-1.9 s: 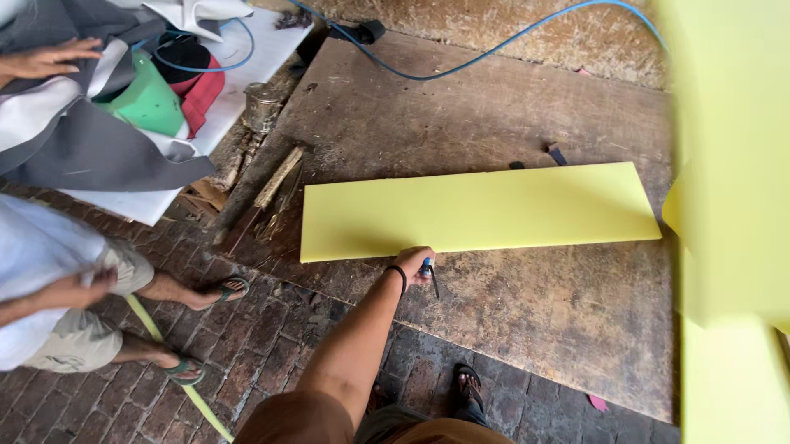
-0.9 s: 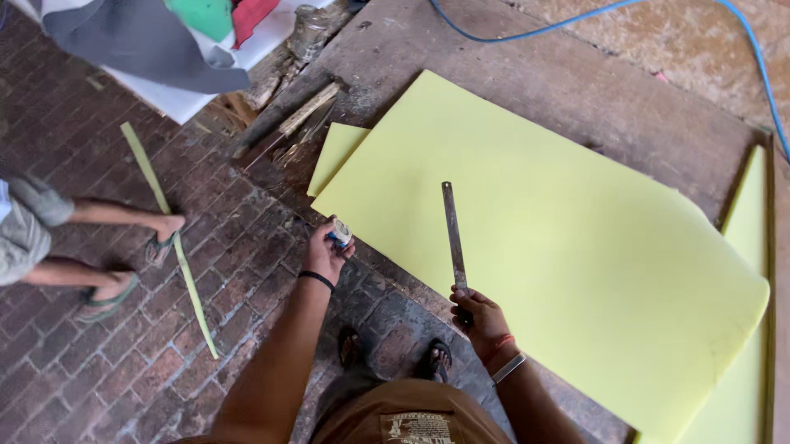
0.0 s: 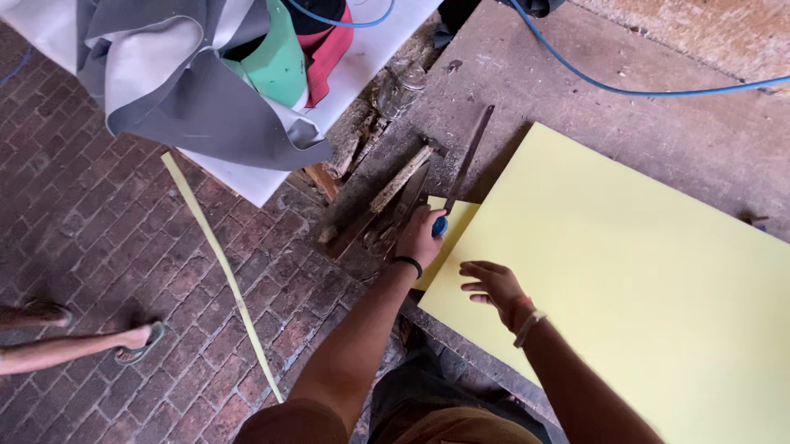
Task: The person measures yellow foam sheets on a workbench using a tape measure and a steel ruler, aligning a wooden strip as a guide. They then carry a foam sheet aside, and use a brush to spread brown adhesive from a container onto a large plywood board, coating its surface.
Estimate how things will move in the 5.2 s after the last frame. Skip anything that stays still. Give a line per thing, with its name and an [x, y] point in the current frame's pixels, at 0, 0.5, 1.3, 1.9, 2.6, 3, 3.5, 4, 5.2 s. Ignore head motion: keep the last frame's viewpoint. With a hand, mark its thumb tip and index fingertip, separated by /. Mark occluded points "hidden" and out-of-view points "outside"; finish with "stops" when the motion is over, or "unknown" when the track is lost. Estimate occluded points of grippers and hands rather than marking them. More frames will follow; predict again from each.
steel ruler: [467, 163] [445, 152] hidden hidden hidden hidden hidden hidden hidden
small blue tape measure: [438, 227] [421, 212] hidden hidden hidden hidden hidden hidden hidden
left hand: [445, 236]/[443, 208] [376, 276]/[369, 264] outside outside outside outside outside outside outside
right hand: [470, 265]/[463, 263] [409, 274]/[411, 276] outside outside outside outside outside outside outside

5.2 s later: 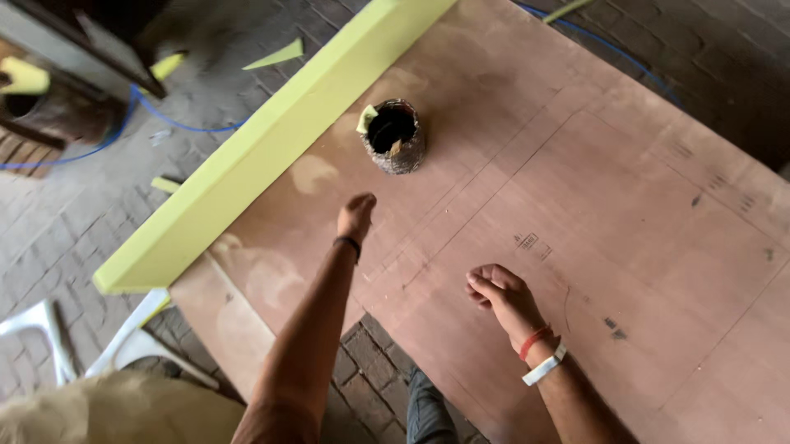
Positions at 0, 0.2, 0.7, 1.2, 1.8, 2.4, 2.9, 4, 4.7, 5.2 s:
crusty adhesive can: [394, 136] [398, 146] [403, 180] [500, 304] outside outside outside outside outside outside
wooden-handled brush: [394, 148] [403, 162] [447, 169] [553, 286] outside outside outside outside hidden hidden
left hand: [379, 189]/[376, 188] [388, 149]/[372, 145] [396, 176]/[385, 184] [477, 299]/[475, 309] outside outside outside outside outside outside
right hand: [479, 279]/[475, 282] [473, 269]/[468, 272] [525, 345]/[517, 346] [584, 422]/[572, 414] outside outside outside outside unknown

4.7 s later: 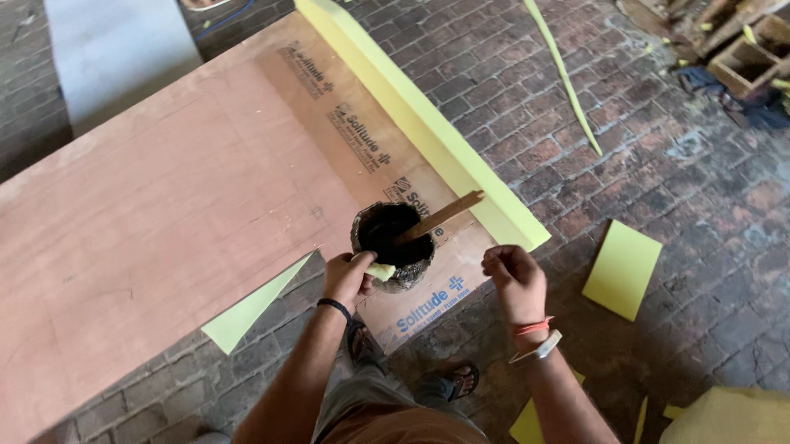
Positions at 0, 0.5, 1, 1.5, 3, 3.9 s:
crusty adhesive can: [393, 245] [373, 230] [317, 214] [299, 198] [239, 127] [236, 138]
wooden-handled brush: [432, 221] [373, 230] [314, 211] [322, 184] [306, 137] [270, 119]
left hand: [371, 253]/[369, 265] [339, 233]/[332, 245] [278, 211]/[274, 219] [260, 190]/[258, 199] [209, 125]/[207, 133] [275, 196]/[250, 172]
right hand: [486, 255]/[484, 253] [394, 237]/[393, 224] [339, 222]/[344, 221] [342, 189]/[349, 189] [319, 150]/[321, 155] [283, 131]/[283, 134]

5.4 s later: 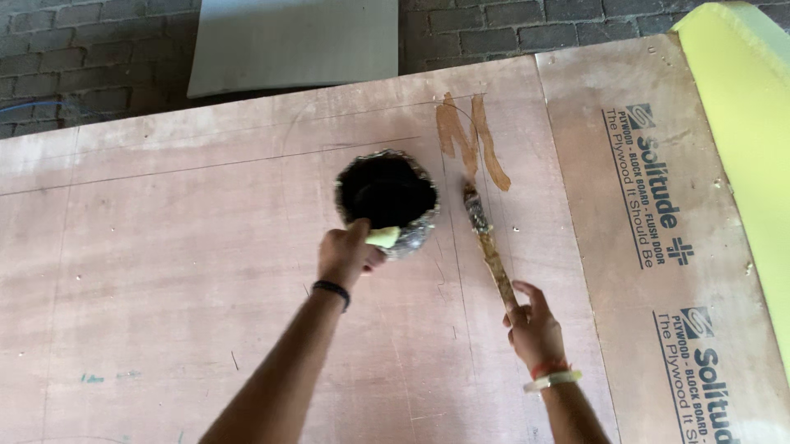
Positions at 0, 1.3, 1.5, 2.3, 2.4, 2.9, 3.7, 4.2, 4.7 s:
crusty adhesive can: [386, 202] [370, 199] stops
wooden-handled brush: [491, 257] [476, 258] [479, 272] [491, 307] [493, 349] [502, 420] outside [487, 339] [474, 249]
left hand: [364, 221]/[380, 247] [430, 409]/[407, 311] [431, 408]/[408, 310] [434, 415]/[411, 318] [434, 416]/[411, 319] [426, 409]/[409, 318] [413, 425]/[405, 350] [410, 382]/[408, 349] [408, 416]/[415, 372]
right hand: [509, 304]/[512, 289] [487, 307]/[486, 299] [487, 316]/[488, 307] [501, 376]/[504, 362] [507, 422]/[510, 406] outside outside [490, 398]/[491, 377] [482, 292]/[473, 291]

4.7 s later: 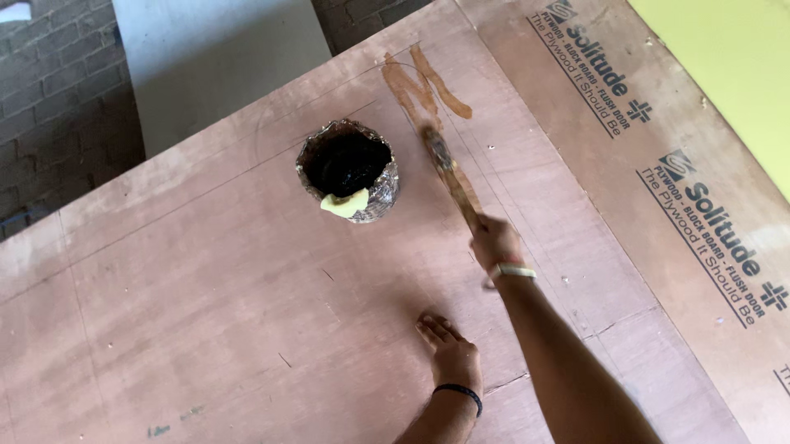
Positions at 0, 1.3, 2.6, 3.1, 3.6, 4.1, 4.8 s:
crusty adhesive can: [348, 170] [511, 308] [511, 382] outside outside outside outside
wooden-handled brush: [454, 185] [625, 398] outside outside outside outside outside
left hand: [453, 362]/[445, 321] [489, 315]/[474, 345] [484, 395]/[478, 419] outside outside outside outside
right hand: [476, 220]/[468, 224] outside outside outside outside outside outside

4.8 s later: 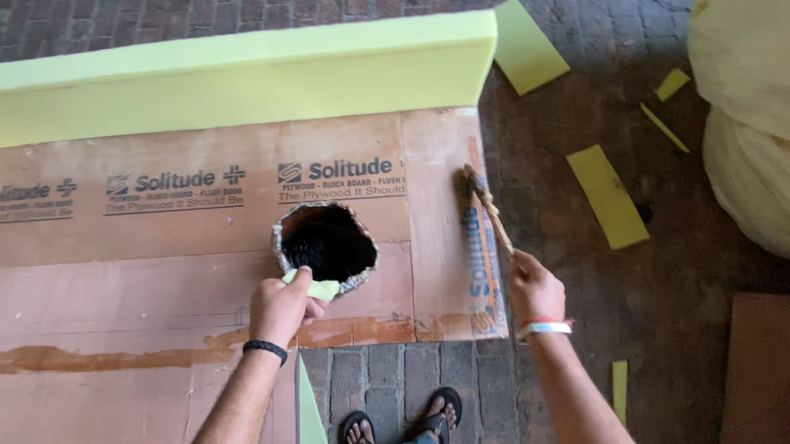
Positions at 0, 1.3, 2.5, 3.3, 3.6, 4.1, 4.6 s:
crusty adhesive can: [325, 250] [134, 245] outside outside stops
wooden-handled brush: [494, 220] [260, 230] [118, 270] outside outside outside outside
left hand: [308, 268]/[318, 302] [210, 249]/[211, 275] outside [123, 365]/[86, 403] [130, 367]/[79, 419] [142, 366]/[91, 422] [154, 357]/[92, 408]
right hand: [513, 257]/[515, 245] [292, 229]/[297, 226] [148, 267]/[161, 265] [31, 315]/[46, 308] outside outside outside

